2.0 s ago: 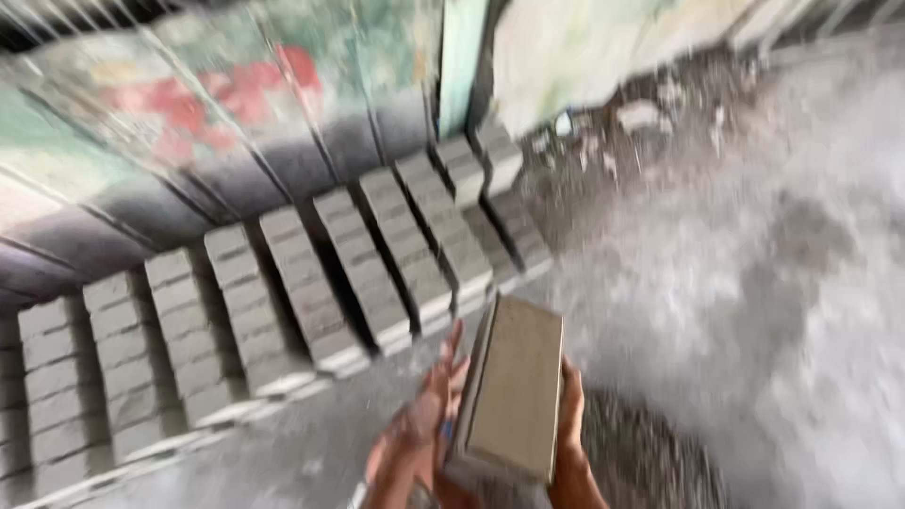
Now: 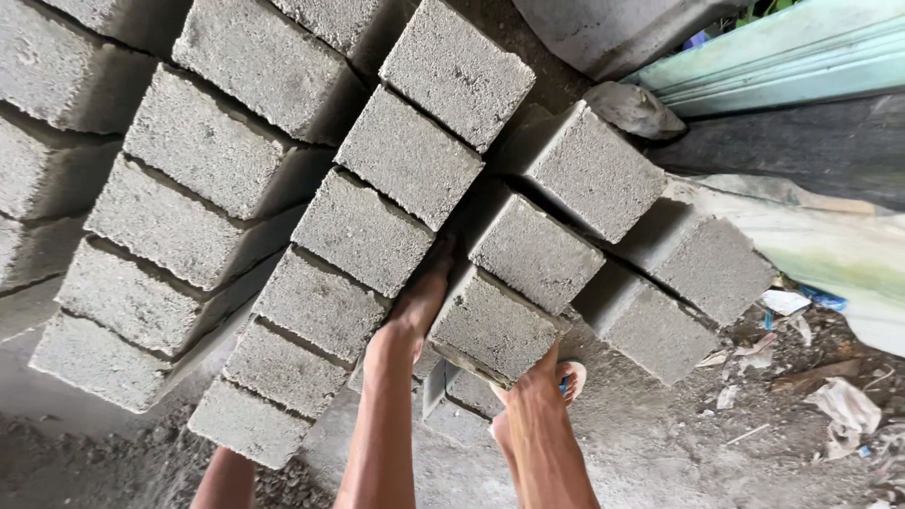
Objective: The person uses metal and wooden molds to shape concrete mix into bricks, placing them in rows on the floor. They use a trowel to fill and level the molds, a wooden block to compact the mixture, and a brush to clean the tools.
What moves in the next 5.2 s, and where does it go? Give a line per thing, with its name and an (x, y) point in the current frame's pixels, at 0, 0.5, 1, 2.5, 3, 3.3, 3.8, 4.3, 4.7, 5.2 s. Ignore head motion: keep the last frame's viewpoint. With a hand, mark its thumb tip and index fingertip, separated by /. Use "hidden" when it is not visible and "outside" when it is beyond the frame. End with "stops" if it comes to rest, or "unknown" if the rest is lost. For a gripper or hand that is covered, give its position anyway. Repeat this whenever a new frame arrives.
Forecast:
black studded base plate: (471, 368) (472, 363) (470, 371) hidden hidden outside outside outside outside outside
left hand: (450, 276)/(446, 274) (443, 253)/(444, 270) (402, 296)/(433, 306) unknown

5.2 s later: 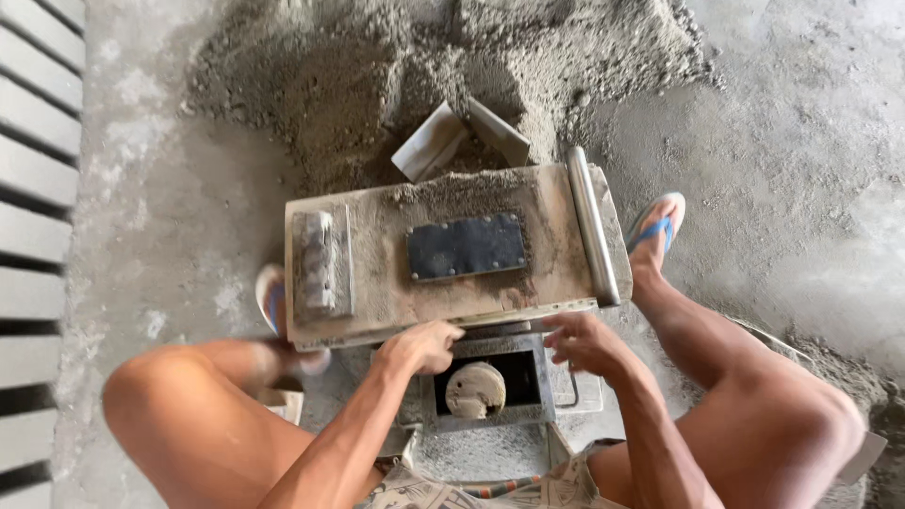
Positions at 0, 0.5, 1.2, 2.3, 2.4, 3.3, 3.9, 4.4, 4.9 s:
metal brick mold with handles: (488, 382) (489, 387) (470, 244) hidden hidden (473, 246) stops
light metal scraper plate: (428, 141) (428, 141) (428, 141) (346, 47) (353, 59) (414, 128) (407, 109) (430, 127) (454, 180)
gray metal scraper plate: (498, 131) (498, 131) (498, 131) (515, 14) (500, 15) (502, 122) (515, 83) (500, 130) (483, 211)
left hand: (451, 362)/(461, 358) (412, 380)/(408, 401) (347, 230)/(360, 252) (348, 29)/(343, 40) (356, 42)/(353, 51) (412, 138)/(413, 135) (399, 133)/(398, 122) (406, 152)/(409, 154) (403, 166)/(424, 169)
right hand: (563, 347)/(547, 331) (564, 362)/(568, 364) (575, 194)/(560, 202) (520, 12)/(520, 6) (504, 14)/(505, 13) (504, 131)/(510, 126) (526, 138)/(525, 110) (526, 156)/(526, 155) (528, 178)/(514, 180)

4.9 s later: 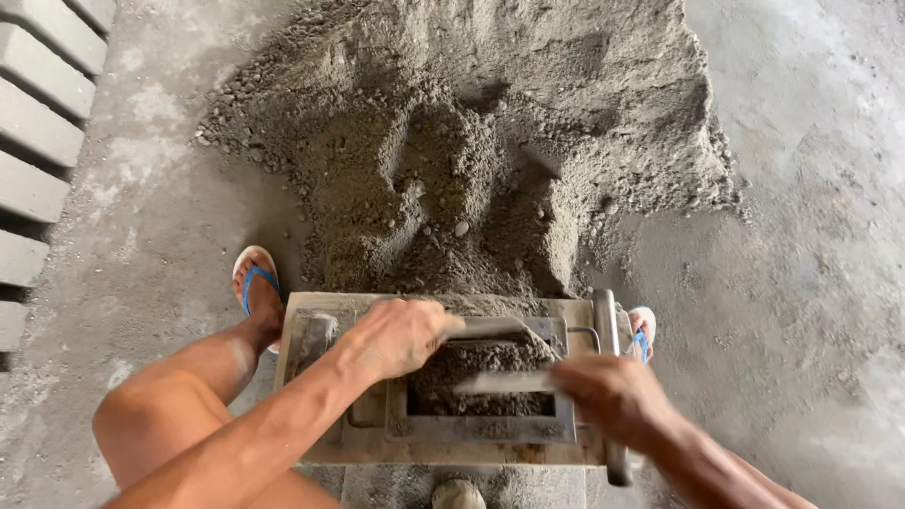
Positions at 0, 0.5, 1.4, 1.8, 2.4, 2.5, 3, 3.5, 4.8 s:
light metal scraper plate: (478, 329) (388, 285) (435, 340) (498, 345) (399, 269) (389, 289) (444, 324) (496, 333) (458, 251)
gray metal scraper plate: (506, 382) (470, 284) (530, 346) (494, 475) (497, 293) (492, 294) (495, 355) (511, 492) (521, 254)
left hand: (430, 334)/(452, 335) (399, 335)/(389, 327) (435, 406)/(427, 383) (445, 367)/(470, 349) (388, 285)/(381, 266) (385, 302)/(377, 283) (424, 399)/(425, 364) (452, 369)/(483, 349) (453, 247)/(441, 250)
right hand: (567, 381)/(551, 380) (501, 291)/(492, 293) (566, 406)/(551, 360) (548, 463)/(533, 455) (507, 285)/(505, 275) (500, 283)/(496, 272) (565, 378)/(534, 360) (561, 479)/(540, 466) (542, 267)/(551, 254)

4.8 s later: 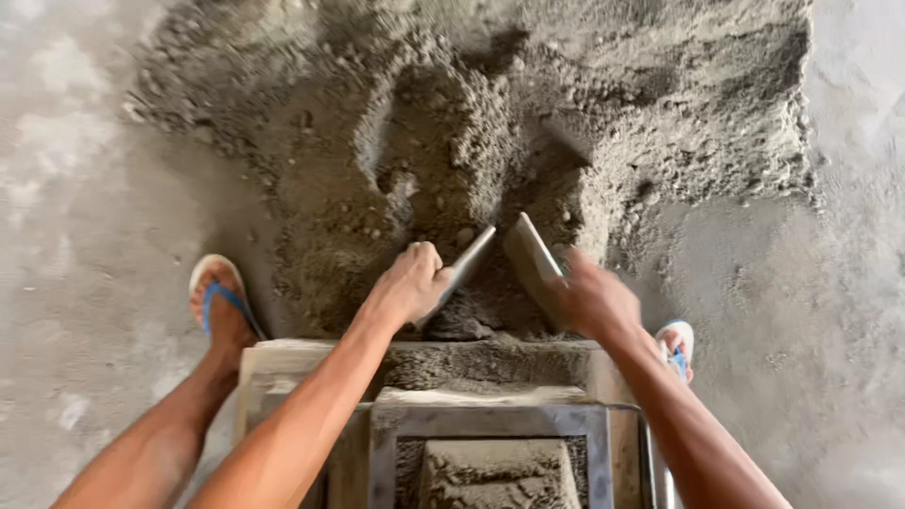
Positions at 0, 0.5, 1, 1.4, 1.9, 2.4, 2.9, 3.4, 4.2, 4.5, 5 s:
steel rod: (659, 474) (659, 474) (659, 474) hidden hidden hidden (663, 464) outside outside outside outside
left hand: (448, 280)/(432, 278) (336, 396)/(346, 405) (225, 437)/(241, 430) outside outside outside outside outside outside/(437, 480) outside/(435, 481) outside/(434, 470)
right hand: (569, 304)/(580, 282) outside/(656, 487) (524, 492)/(520, 455) outside outside outside (654, 450)/(679, 441) outside outside outside outside

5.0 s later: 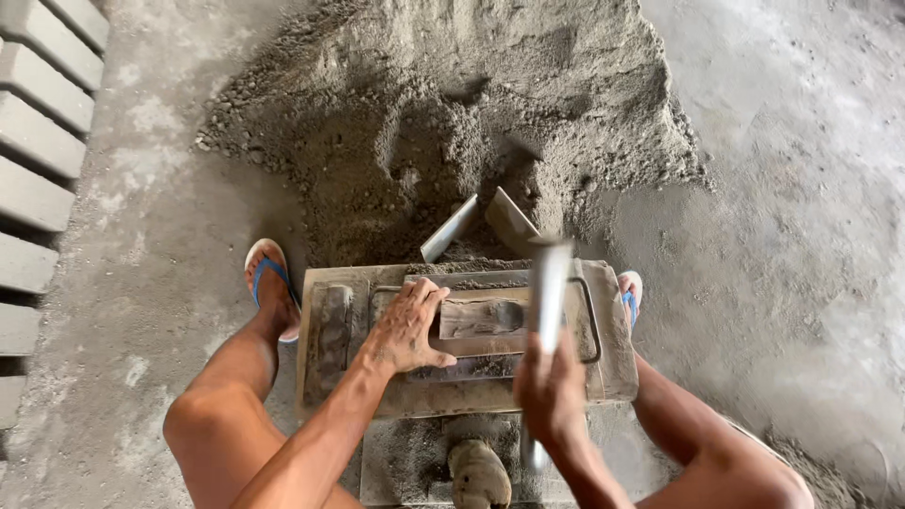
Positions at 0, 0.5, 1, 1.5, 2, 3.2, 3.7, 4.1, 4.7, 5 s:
wooden tamping block: (481, 321) (485, 320) (484, 317) (493, 322) (488, 321) outside (250, 475) (289, 440) stops
steel rod: (543, 346) (531, 375) (547, 336) (601, 376) (582, 341) stops
left hand: (459, 370)/(444, 294) (459, 373)/(446, 297) (458, 371)/(446, 296) (508, 346)/(505, 298) (512, 354)/(505, 297) (222, 506)/(201, 485) (466, 292)/(458, 256) (461, 341)/(463, 302) (748, 334)/(730, 306) outside/(870, 484)
right hand: (537, 340)/(539, 350) (528, 339)/(512, 369) (541, 341)/(534, 355) (600, 340)/(591, 367) (608, 361)/(604, 362) (171, 497)/(129, 476) (541, 332)/(552, 306) (494, 347)/(482, 305) (799, 382)/(804, 376) outside

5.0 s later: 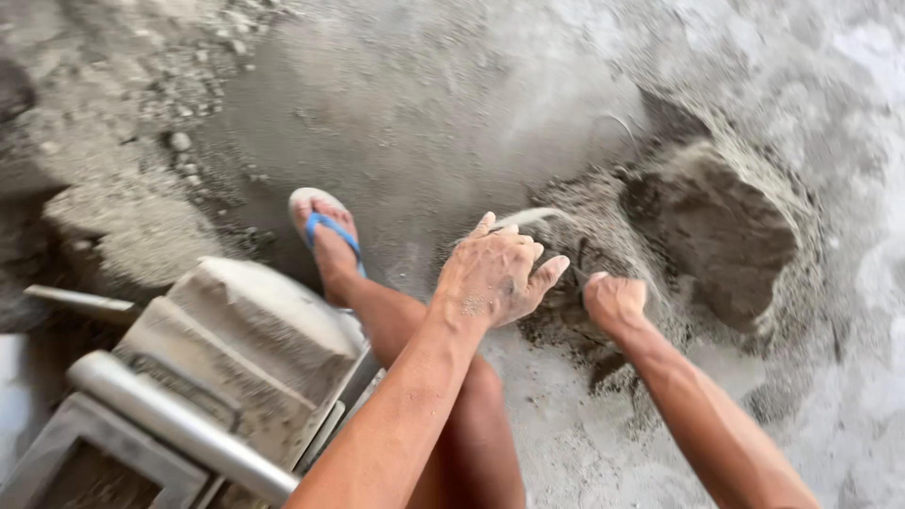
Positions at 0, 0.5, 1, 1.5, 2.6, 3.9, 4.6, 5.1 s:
flat rectangular metal trowel: hidden (575, 342) (607, 317) (415, 291) outside (81, 481) outside (111, 423)
left hand: (565, 268)/(537, 257) (640, 264)/(604, 265) (597, 236)/(568, 230) (148, 389)/(171, 327) outside outside outside outside
right hand: (599, 299)/(605, 299) (570, 352)/(591, 362) (601, 327)/(610, 331) (411, 337)/(428, 313) outside (71, 494)/(112, 453) outside (106, 446)/(159, 394)

